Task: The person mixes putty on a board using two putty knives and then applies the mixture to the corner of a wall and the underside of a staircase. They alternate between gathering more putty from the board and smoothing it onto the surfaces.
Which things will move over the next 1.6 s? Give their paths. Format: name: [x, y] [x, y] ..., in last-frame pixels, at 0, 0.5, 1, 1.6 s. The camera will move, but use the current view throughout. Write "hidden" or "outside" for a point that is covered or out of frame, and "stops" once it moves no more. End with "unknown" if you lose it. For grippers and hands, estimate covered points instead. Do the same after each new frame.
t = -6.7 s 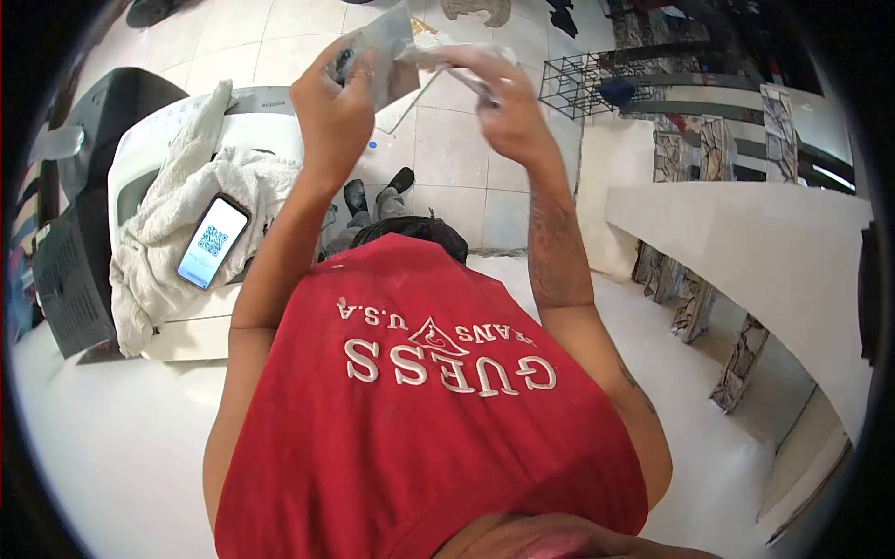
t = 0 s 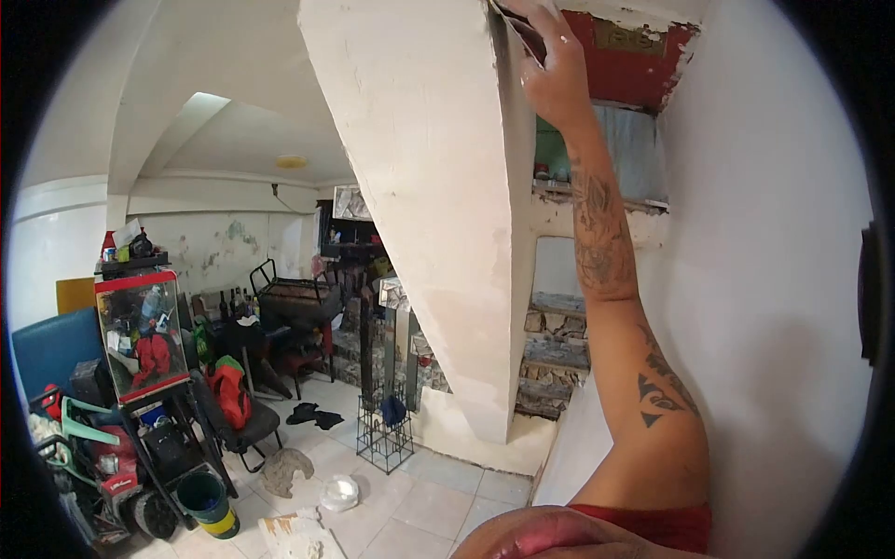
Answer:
dark putty-smeared putty knife: hidden hidden [533, 184] [383, 432]

